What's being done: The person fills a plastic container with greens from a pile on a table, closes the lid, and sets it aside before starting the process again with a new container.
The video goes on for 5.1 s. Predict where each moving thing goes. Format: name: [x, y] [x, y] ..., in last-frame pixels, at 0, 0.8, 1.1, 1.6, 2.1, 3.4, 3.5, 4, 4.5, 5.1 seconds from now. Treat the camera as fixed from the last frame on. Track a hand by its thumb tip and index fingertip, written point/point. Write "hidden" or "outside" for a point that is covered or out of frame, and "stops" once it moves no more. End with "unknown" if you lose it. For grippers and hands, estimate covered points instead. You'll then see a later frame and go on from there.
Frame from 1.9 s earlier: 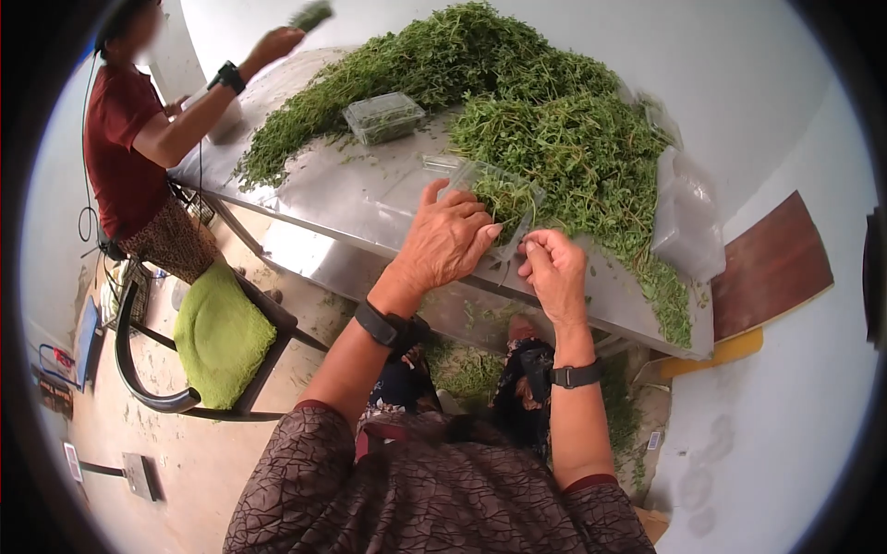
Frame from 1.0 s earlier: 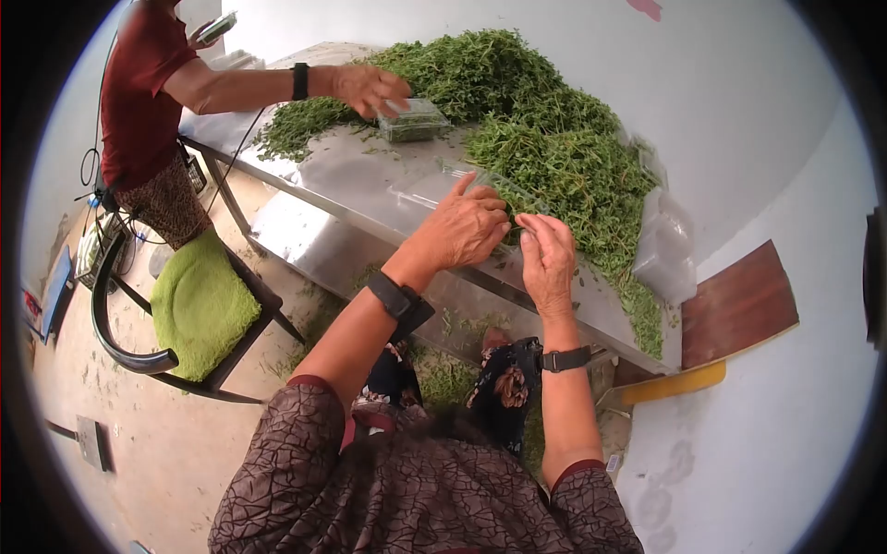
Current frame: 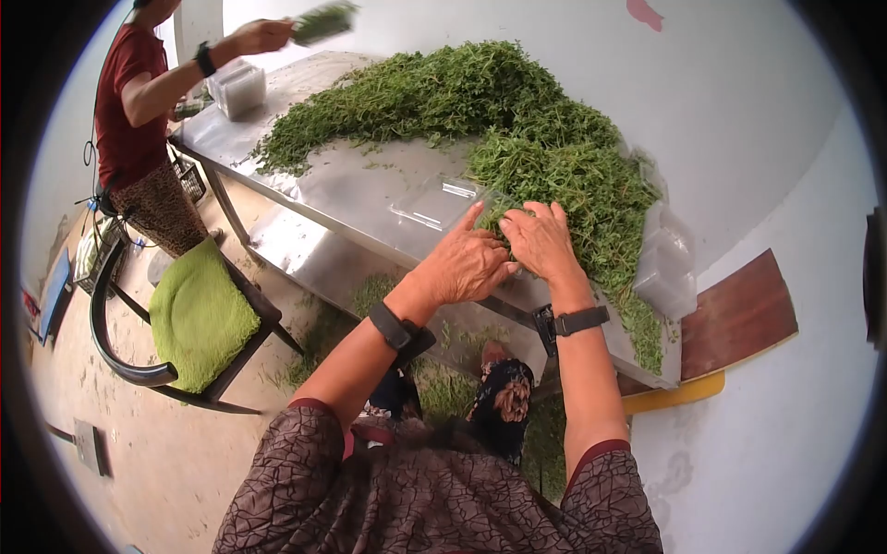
left hand: [507, 267]/[500, 262] [482, 254]/[476, 216] stops
right hand: [504, 221]/[509, 219] [578, 217]/[592, 193] [571, 210]/[586, 191] [609, 202]/[607, 195] [593, 230]/[615, 211] [554, 195]/[565, 195] [567, 198]/[579, 196] [571, 217]/[593, 198] [586, 209]/[590, 207] [617, 238]/[622, 221]

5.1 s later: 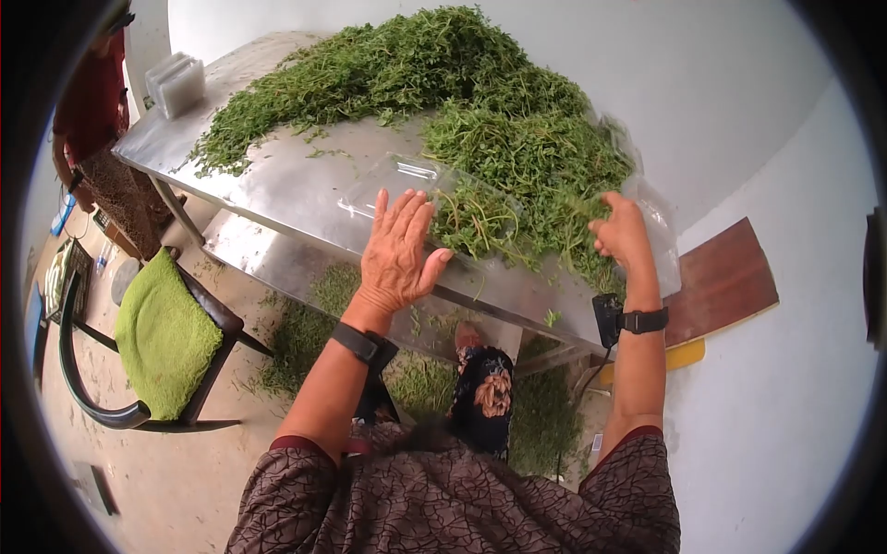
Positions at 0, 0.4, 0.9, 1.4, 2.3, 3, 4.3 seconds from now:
clear plastic clamshell container: [456, 215] [455, 214] [456, 215] [455, 214] [447, 212] [457, 217] [483, 225]
handful of leafy greens: hidden hidden [571, 230] [580, 225] [488, 227] [480, 227] hidden
left hand: [447, 248]/[430, 203] [445, 247]/[431, 203] [445, 248]/[430, 203] [444, 248]/[430, 202] [445, 248]/[428, 203] [451, 255]/[429, 193] [459, 234]/[464, 202]
right hand: [596, 218]/[600, 199] [583, 218]/[591, 208] [549, 212]/[573, 215] [581, 213]/[589, 223] [514, 206]/[508, 217] [494, 273]/[508, 238] [513, 289]/[517, 280]

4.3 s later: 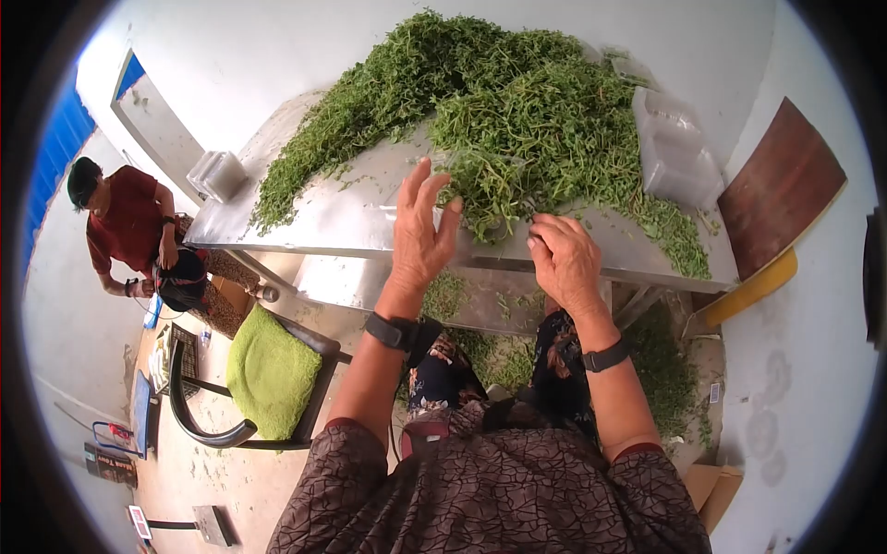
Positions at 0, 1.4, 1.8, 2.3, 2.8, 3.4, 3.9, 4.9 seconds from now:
clear plastic clamshell container: [478, 190] [444, 187] [449, 183] [448, 177] [435, 189] stops
left hand: [459, 205]/[450, 177] [449, 230]/[434, 191] [470, 207]/[464, 184] [453, 205]/[464, 184] [424, 228]/[410, 198] [411, 222]/[409, 207] [419, 213]/[416, 206] [443, 212]/[433, 221]
right hand: [535, 240]/[536, 230] [535, 240]/[535, 227] [535, 241]/[535, 228] [536, 242]/[535, 228] [528, 224]/[523, 197] [484, 217]/[467, 188] [450, 224]/[439, 202] [458, 229]/[448, 204]

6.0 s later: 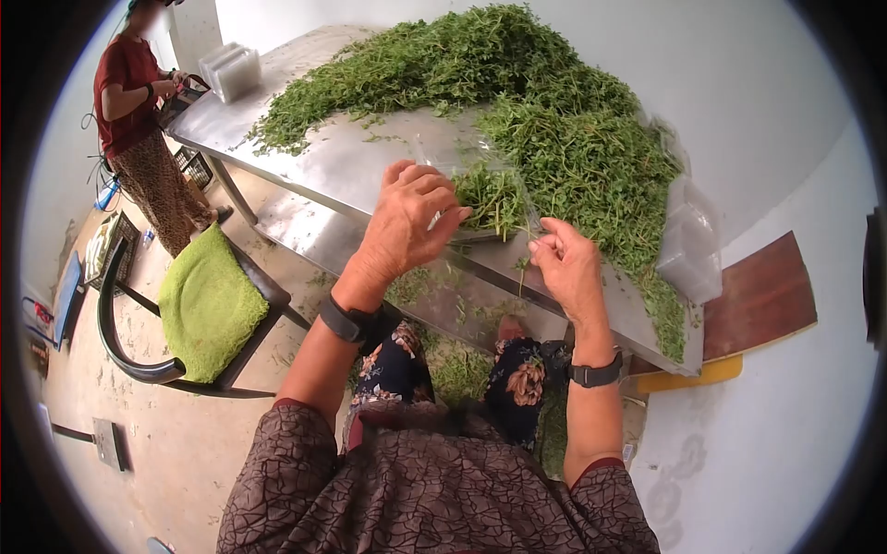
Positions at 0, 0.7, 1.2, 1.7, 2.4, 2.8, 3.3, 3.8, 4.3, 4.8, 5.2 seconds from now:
small bunch of green sprigs: hidden hidden hidden hidden hidden hidden hidden hidden hidden [623, 201] [650, 194]
left hand: [461, 215]/[455, 207] [510, 232]/[493, 202] [489, 222]/[491, 210] [492, 224]/[490, 209] [502, 228]/[490, 218] [500, 227]/[491, 218] [496, 228]/[486, 223] [498, 223]/[498, 211] [496, 224]/[491, 215] stops
right hand: [533, 242]/[539, 221] [524, 245]/[531, 249] [547, 213]/[542, 202] [523, 210]/[511, 201] [497, 190]/[491, 169] [485, 186]/[488, 182] [476, 188]/[473, 179] [478, 186]/[477, 187] [590, 184]/[606, 170] [624, 212]/[626, 212] [649, 185]/[650, 182]

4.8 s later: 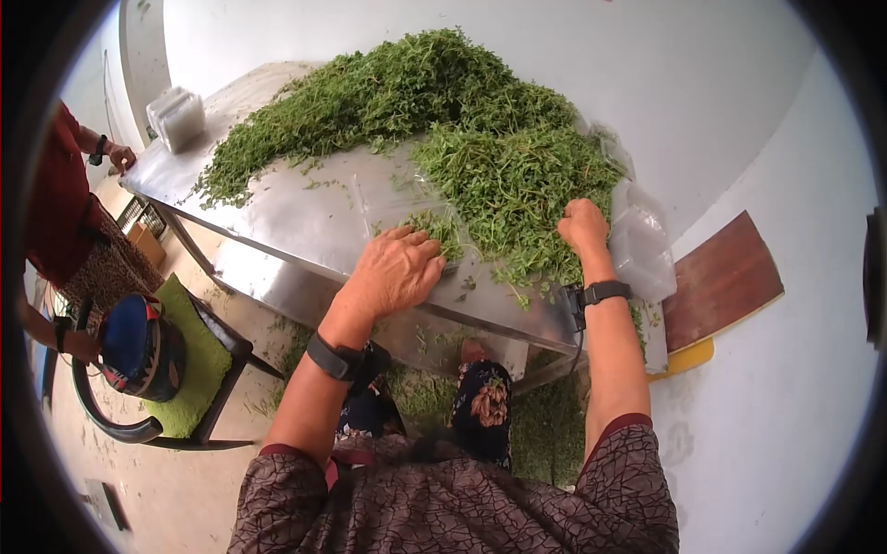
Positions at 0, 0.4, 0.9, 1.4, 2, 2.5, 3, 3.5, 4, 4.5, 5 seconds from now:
small bunch of green sprigs: [565, 215] [590, 205] [495, 158] [409, 227] hidden hidden hidden hidden hidden hidden hidden
right hand: [568, 225]/[569, 225] [588, 197]/[589, 193] [504, 168]/[500, 156] [427, 218]/[415, 211] [428, 226]/[414, 219] [455, 245]/[445, 223] [456, 251]/[450, 229] [494, 259]/[491, 240] [501, 261]/[496, 246] stops

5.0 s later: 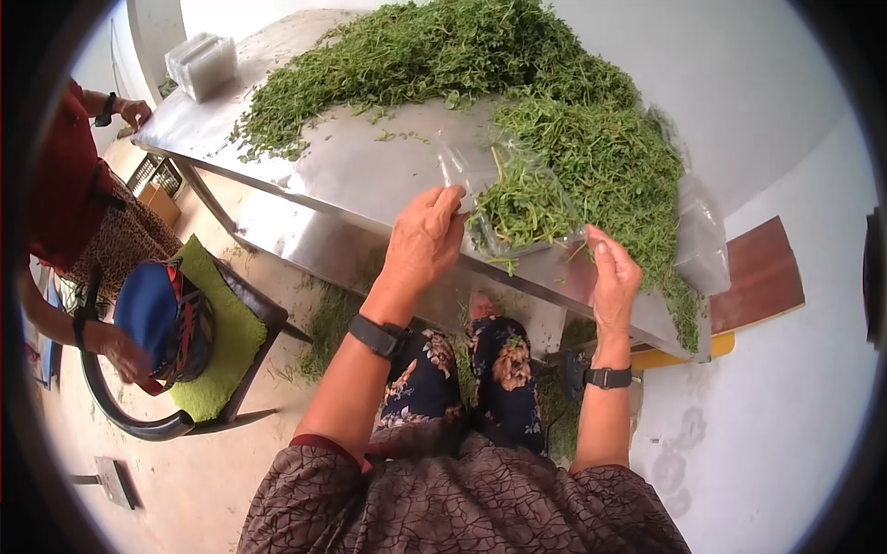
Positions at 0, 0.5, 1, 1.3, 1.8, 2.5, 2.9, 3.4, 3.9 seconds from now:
left hand: [447, 220]/[462, 194] [449, 224]/[457, 193] [467, 219]/[471, 189] [490, 216]/[496, 204] [514, 218]/[519, 211] [488, 178]/[506, 163] [489, 181]/[503, 175] [487, 189]/[491, 183] [484, 194]/[483, 195]
right hand: [600, 242]/[590, 230] [593, 247]/[586, 238] [589, 249]/[583, 238] [583, 252]/[579, 241] [581, 257]/[578, 247] [583, 259]/[581, 248] [569, 228]/[575, 201] [524, 218]/[524, 196] [522, 221]/[521, 200]

